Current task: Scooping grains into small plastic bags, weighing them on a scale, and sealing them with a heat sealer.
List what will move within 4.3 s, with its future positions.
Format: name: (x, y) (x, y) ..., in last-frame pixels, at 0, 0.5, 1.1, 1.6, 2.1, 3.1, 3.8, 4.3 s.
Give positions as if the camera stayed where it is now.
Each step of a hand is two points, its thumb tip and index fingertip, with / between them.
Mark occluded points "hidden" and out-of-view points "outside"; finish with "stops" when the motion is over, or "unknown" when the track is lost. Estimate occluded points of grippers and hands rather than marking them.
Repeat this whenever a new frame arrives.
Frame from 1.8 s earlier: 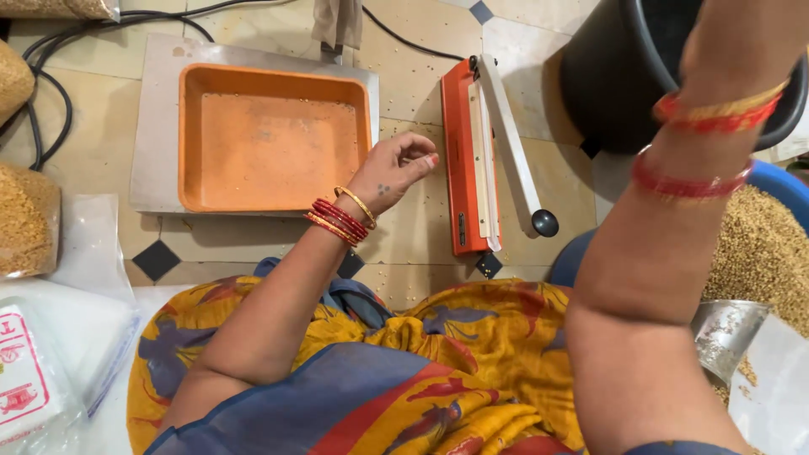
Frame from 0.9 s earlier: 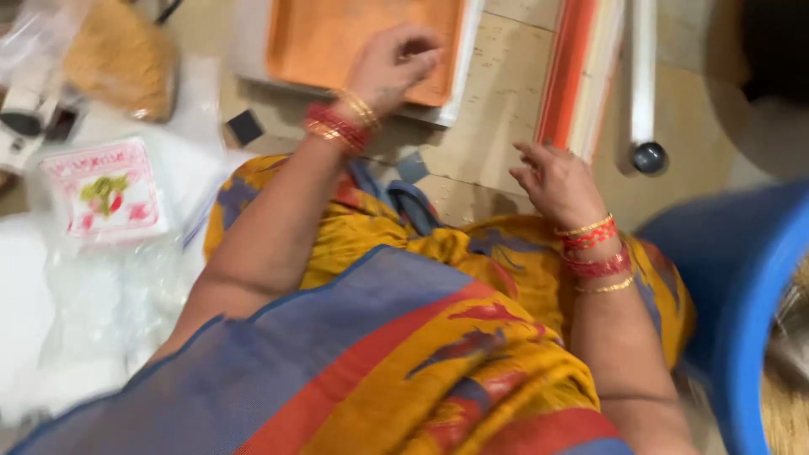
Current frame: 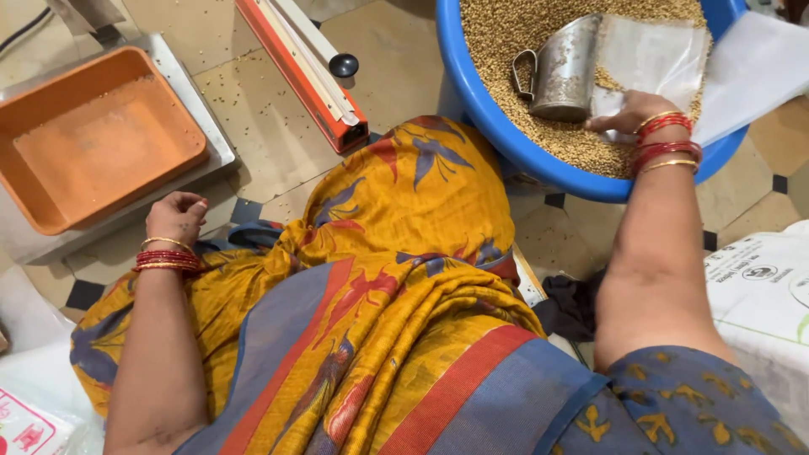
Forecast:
small clear plastic bag: (652, 66) (676, 33) (448, 25) (249, 153) (256, 137) (141, 94) (268, 137) (265, 145)
steel mug: (565, 71) (565, 71) (565, 71) (565, 71) (565, 71) (565, 71) (585, 13) (521, 36)
left hand: (203, 203)/(201, 203) (207, 195)/(199, 193) (325, 158)/(289, 107) (228, 145)/(230, 127) (205, 124)/(214, 131) (177, 100)/(194, 126) (268, 137)/(247, 134) (268, 142)/(261, 132)
right hand: (590, 127)/(631, 110) (688, 57)/(682, 62) outside (256, 97)/(241, 52) (251, 75)/(258, 72) outside/(582, 1) (527, 16)/(561, 24) outside/(536, 19)

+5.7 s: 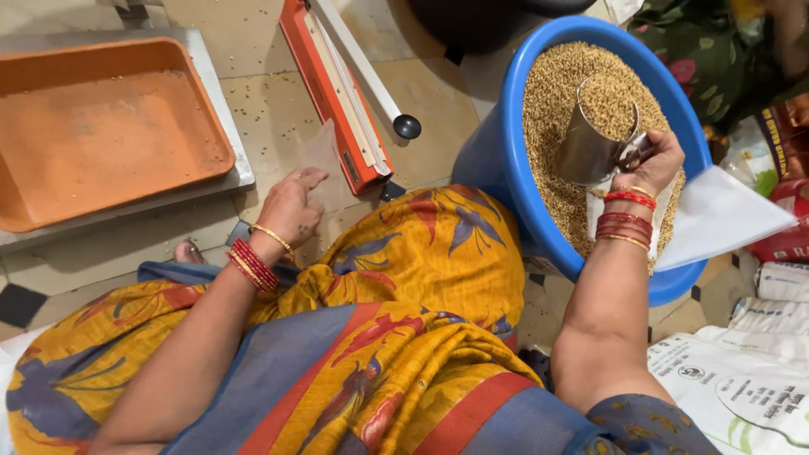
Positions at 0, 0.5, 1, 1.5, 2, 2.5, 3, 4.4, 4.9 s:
small clear plastic bag: (322, 164) (213, 95) (176, 122) (137, 109) (135, 138) (190, 117) (195, 123) (192, 131) (196, 135)
steel mug: (597, 133) (599, 72) (218, 157) (74, 115) outside (484, 96) (562, 187) (215, 78) (532, 70)
left hand: (313, 205)/(326, 178) (199, 165)/(208, 112) (179, 154)/(177, 139) (195, 137)/(141, 78) (178, 118)/(119, 62) (178, 122)/(117, 55) (192, 127)/(150, 62) (152, 110)/(127, 70) (158, 117)/(134, 78)
right hand: (659, 132)/(662, 148) (697, 86)/(689, 111) (325, 114)/(325, 103) (144, 98)/(157, 63) (94, 82)/(81, 35) (542, 51)/(556, 41) (562, 164)/(567, 163) (272, 83)/(290, 75) (606, 64)/(614, 77)

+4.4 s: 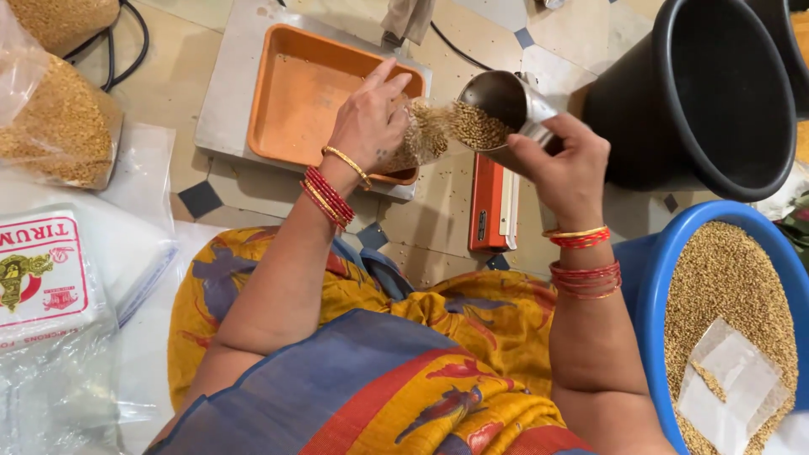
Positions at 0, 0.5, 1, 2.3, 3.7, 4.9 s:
small clear plastic bag: (415, 136) (414, 140) (417, 143) (423, 149) (402, 81) (501, 177)
steel mug: (502, 120) (712, 230) (676, 342) stops
left hand: (403, 109)/(404, 75) (401, 115)/(402, 81) (402, 117)/(403, 86) (410, 115)/(413, 86) (410, 111)/(403, 114) (525, 156)/(496, 159)
right hand: (515, 138)/(529, 139) (782, 260)/(785, 275) (590, 208)/(583, 201) (676, 183)/(671, 182) (436, 225)/(435, 218) (471, 206)/(469, 213)

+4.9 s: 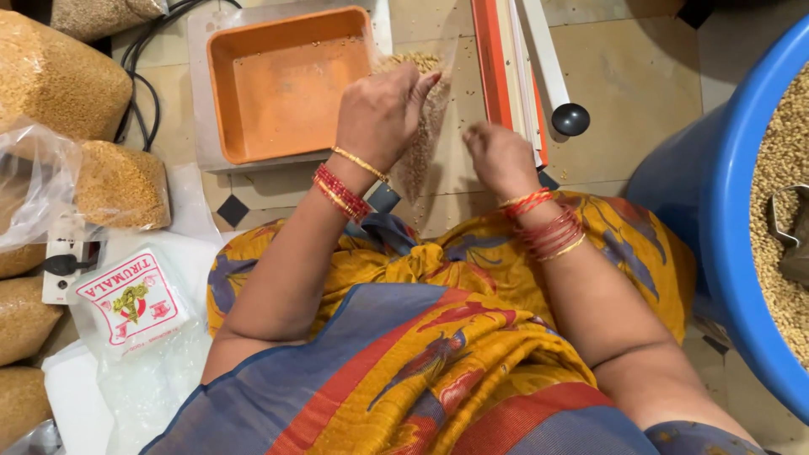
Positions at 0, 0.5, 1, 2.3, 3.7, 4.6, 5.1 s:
small clear plastic bag: (420, 114) (450, 129) (451, 148) (449, 153) (449, 170) (447, 166) (448, 172)
left hand: (434, 78)/(408, 95) (443, 163)/(438, 166) (407, 126)/(426, 125) (408, 133)/(432, 130) (435, 134)/(450, 127) (425, 121)/(428, 130) (430, 127)/(428, 138)
right hand: (465, 138)/(472, 144) (502, 111)/(473, 120) (508, 114)/(463, 123) (482, 107)/(443, 123) (470, 182)/(466, 185) (486, 191)/(493, 192) (482, 196)/(488, 186)

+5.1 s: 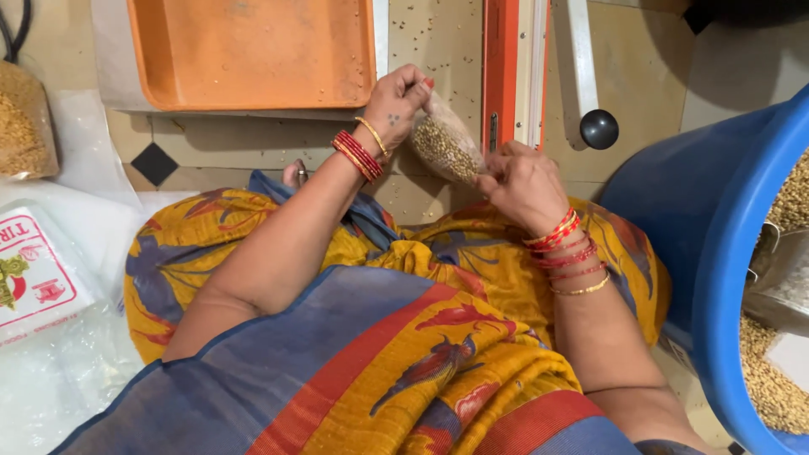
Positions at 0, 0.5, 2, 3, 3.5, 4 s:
small clear plastic bag: (445, 143) (438, 144) (481, 97) (479, 88) (486, 81) (481, 81)
orange heat sealer's white lever with black knob: (583, 53) (583, 53) (583, 53) (539, 58) (540, 53) (540, 48)
left hand: (431, 83)/(426, 97) (433, 86)/(426, 102) (451, 110)/(443, 90) (442, 95)/(443, 79) (445, 87)/(447, 92) (451, 107)/(440, 112)
right hand: (481, 178)/(488, 168) (444, 153)/(468, 129) (560, 101)/(556, 112) (558, 80)/(554, 95) (566, 74)/(555, 95) (563, 74)/(552, 97)

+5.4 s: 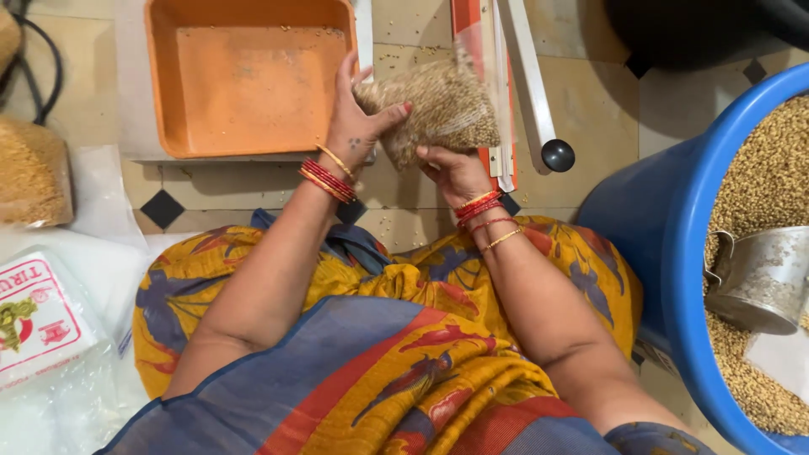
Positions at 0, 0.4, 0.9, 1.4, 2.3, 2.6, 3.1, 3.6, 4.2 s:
small clear plastic bag: (436, 111) (421, 162) (513, 319) hidden hidden hidden hidden hidden hidden
left hand: (409, 113)/(361, 58) (411, 188)/(393, 124) (384, 297)/(393, 269) (301, 333)/(307, 318) (357, 289)/(358, 271) (355, 233)/(360, 211) (325, 217)/(346, 201) (378, 340)/(392, 313) (381, 423)/(385, 398)
right hand: (429, 146)/(427, 137) (421, 208)/(416, 147) (597, 347)/(557, 273) unknown

